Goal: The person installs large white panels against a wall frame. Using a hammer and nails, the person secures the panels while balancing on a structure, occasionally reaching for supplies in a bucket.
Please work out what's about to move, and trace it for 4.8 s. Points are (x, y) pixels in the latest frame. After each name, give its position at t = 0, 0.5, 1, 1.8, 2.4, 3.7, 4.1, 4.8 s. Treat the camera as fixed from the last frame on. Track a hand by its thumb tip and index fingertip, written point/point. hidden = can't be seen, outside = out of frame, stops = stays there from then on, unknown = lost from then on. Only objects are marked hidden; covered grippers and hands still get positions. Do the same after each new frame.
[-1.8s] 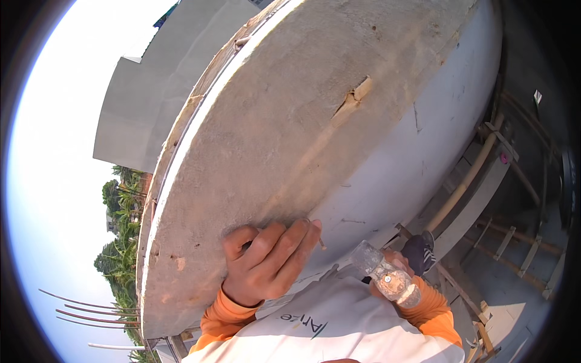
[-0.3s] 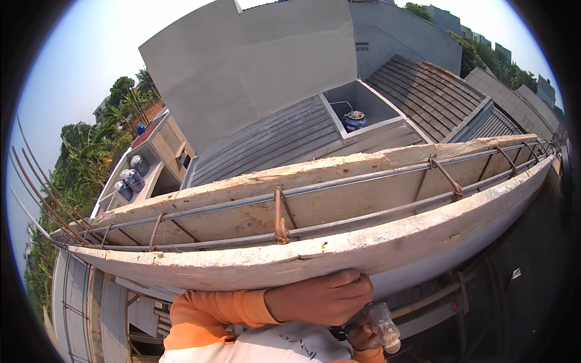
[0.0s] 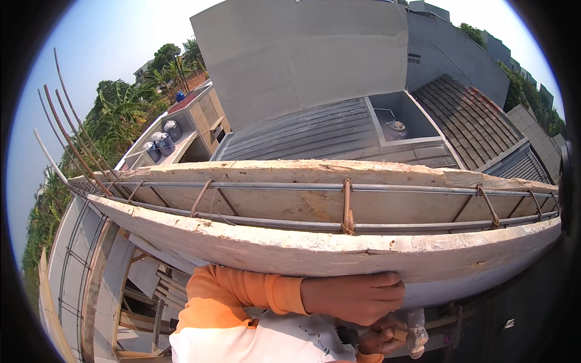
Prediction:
ball-peen hammer with wooden handle: (406, 334) (422, 307) (427, 303) (408, 300) (397, 301) (403, 299) (383, 319) (268, 340)
long whitish plywood panel: (377, 259) (375, 258) (393, 256) (340, 257) (320, 256) (309, 243) (310, 243) (305, 243)
left hand: (371, 302)/(381, 295) (382, 307)/(398, 295) (376, 300)/(385, 296) (261, 296)/(266, 296) (257, 282)/(257, 281) (248, 281)/(249, 281) (248, 282)/(246, 284) (238, 284)/(246, 281)
right hand: (391, 332)/(393, 322) (396, 290)/(418, 294) (403, 284)/(435, 292) (412, 277)/(437, 284) (412, 278)/(437, 284) (408, 280)/(435, 281) (393, 329)/(416, 307) (271, 321)/(273, 320)

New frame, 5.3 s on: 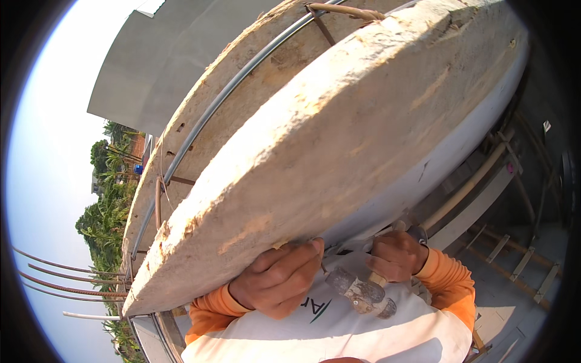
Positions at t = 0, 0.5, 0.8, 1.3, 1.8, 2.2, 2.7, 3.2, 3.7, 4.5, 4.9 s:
ball-peen hammer with wooden handle: (374, 281) (389, 301) (388, 300) (392, 299) (388, 291) (407, 305) (409, 261) (459, 172) (466, 160) (449, 168) (451, 165)
long whitish plywood panel: (340, 150) (341, 151) (340, 152) (342, 151) (345, 150) (345, 150) (348, 138) (378, 133) (385, 134) (319, 184) (310, 203)
steel nail: (323, 267) (325, 264) (326, 263) (327, 263) (327, 259) (327, 259) (329, 257) (330, 255) (326, 253) (318, 302) (318, 302)
left hand: (309, 268)/(312, 257) (312, 247)/(312, 260) (313, 248)/(311, 262) (312, 248)/(315, 257) (312, 247)/(317, 255) (316, 246)/(320, 254) (317, 249)/(312, 258) (318, 249)/(318, 258) (316, 261)/(299, 253) (183, 255)/(147, 265) (204, 268)/(166, 282)
right hand: (373, 266)/(372, 264) (379, 278)/(378, 278) (378, 278)/(379, 276) (382, 278)/(385, 276) (381, 275)/(388, 270) (380, 282)/(386, 273) (386, 251)/(394, 240) (444, 142)/(456, 162) (431, 137)/(456, 149) (436, 130)/(452, 138) (441, 127)/(455, 133)

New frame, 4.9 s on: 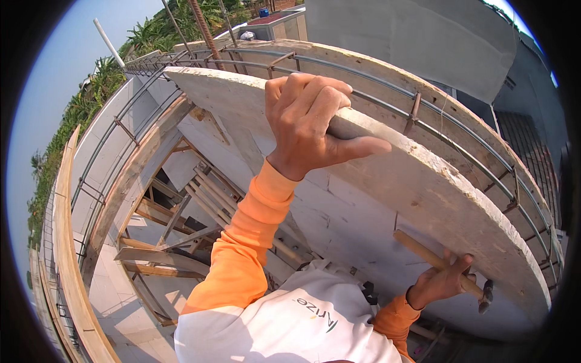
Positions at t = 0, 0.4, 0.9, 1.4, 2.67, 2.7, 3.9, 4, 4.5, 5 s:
ball-peen hammer with wooden handle: (451, 272) (456, 288) (463, 297) (462, 303) (459, 298) (459, 298) (458, 285) stops
long whitish plywood panel: (427, 195) (431, 235) (417, 239) (417, 250) (428, 245) (428, 244) (435, 224) stops
thin tie wire: (442, 113) (442, 113) (442, 113) (479, 143) (450, 109) (453, 109) (411, 53) (414, 48) (425, 33) (395, 37)
left hand: (389, 148)/(341, 110) (363, 185)/(314, 145) (381, 162)/(363, 135) (464, 137)/(491, 151) (456, 168)/(471, 171) (459, 171)/(474, 173) (439, 35)/(391, 73) outside/(391, 38) outside outside
right hand: (471, 253)/(468, 265) (469, 278)/(467, 282) (470, 285)/(467, 279) (467, 292)/(465, 283) (466, 282)/(461, 288) (466, 281)/(461, 288) (473, 270)/(469, 277) stops

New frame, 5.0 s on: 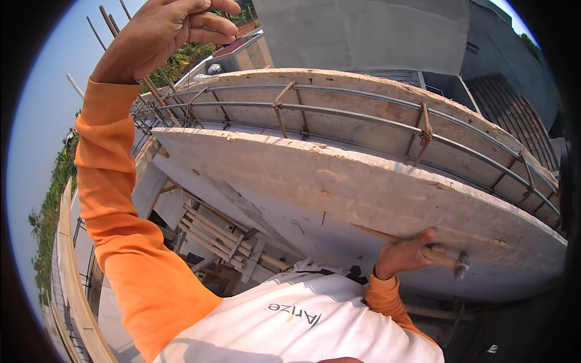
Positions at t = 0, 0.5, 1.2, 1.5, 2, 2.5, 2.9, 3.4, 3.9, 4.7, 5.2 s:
ball-peen hammer with wooden handle: (425, 252) (422, 249) (418, 244) (416, 244) (419, 239) (429, 233) (437, 236) stops
long whitish plywood panel: (377, 195) (368, 179) (361, 166) (332, 162) (338, 162) (376, 165) (391, 180) (398, 177) (393, 175) (388, 171) (381, 170)
thin tie wire: (242, 51) (190, 89) (250, 163) stops
left hand: outside (218, 100)/(242, 80) (217, 168)/(211, 141) (246, 122)/(234, 96) (288, 143)/(243, 112) (267, 123)/(240, 107) (265, 121)/(242, 107) (265, 117)/(246, 102) (257, 113)/(241, 102) (250, 105)/(232, 97) (259, 107)/(239, 97)
right hand: (437, 232)/(438, 240) (441, 225)/(441, 236) (447, 221)/(449, 232) (445, 223)/(449, 231) (449, 225)/(456, 227) (439, 214)/(448, 226) (438, 213)/(442, 231) (436, 213)/(442, 231) (433, 211)/(442, 231) (432, 209)/(443, 229) (434, 211)/(448, 226)

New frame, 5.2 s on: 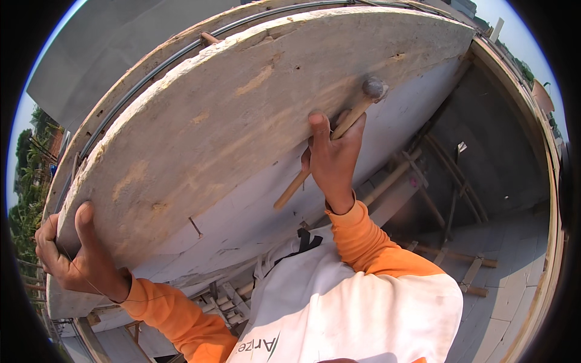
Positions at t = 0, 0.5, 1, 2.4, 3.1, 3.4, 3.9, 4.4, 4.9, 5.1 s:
ball-peen hammer with wooden handle: (337, 133) (333, 136) (330, 141) (334, 135) (334, 131) (338, 138) (333, 197) (303, 232) (319, 253) (298, 232)
long whitish plywood panel: (222, 132) (209, 142) (191, 148) (233, 139) (233, 131) (222, 139) (189, 146) (171, 157) stops
left hand: (79, 203)/(61, 214) (98, 190)/(68, 210) (112, 192)/(68, 214) (219, 214)/(132, 220) (231, 196)/(143, 216) (228, 199)/(149, 219) (226, 194)/(149, 211) (222, 198)/(155, 200) unknown
right hand: (311, 112)/(337, 112) (316, 106)/(340, 100) (319, 106)/(342, 101) (312, 110)/(336, 115) (317, 110)/(339, 112) (330, 108)/(342, 113) (323, 209)/(317, 185) (283, 239)/(277, 229) (287, 250)/(286, 241) (278, 240)/(279, 235)

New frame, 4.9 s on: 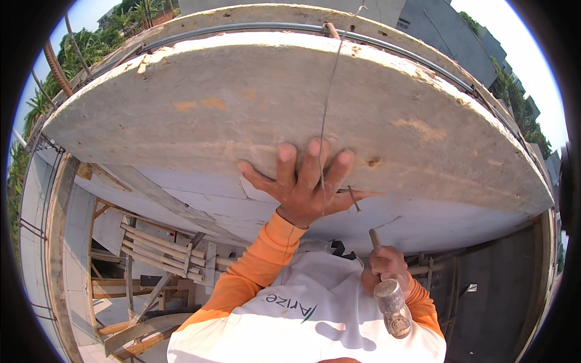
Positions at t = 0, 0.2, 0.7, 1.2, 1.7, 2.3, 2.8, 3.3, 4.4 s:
ball-peen hammer with wooden handle: (389, 290) (385, 264) (391, 293) (376, 243) (384, 278) (382, 261) (389, 270) (449, 148) hidden
long whitish plywood panel: (392, 130) (393, 130) (394, 132) (396, 133) (396, 134) (394, 135) (392, 135) (369, 122) (375, 139)
thin tie wire: (325, 109) (325, 109) (325, 109) (325, 109) (325, 109) (325, 109) (325, 109) (324, 104) (501, 110)
right hand: (361, 270)/(371, 263) (360, 258)/(370, 255) (366, 263)/(370, 264) (355, 257)/(359, 248) (352, 257)/(353, 251) (351, 247)/(350, 239) (347, 257)/(358, 238) (352, 127)/(355, 93) unknown

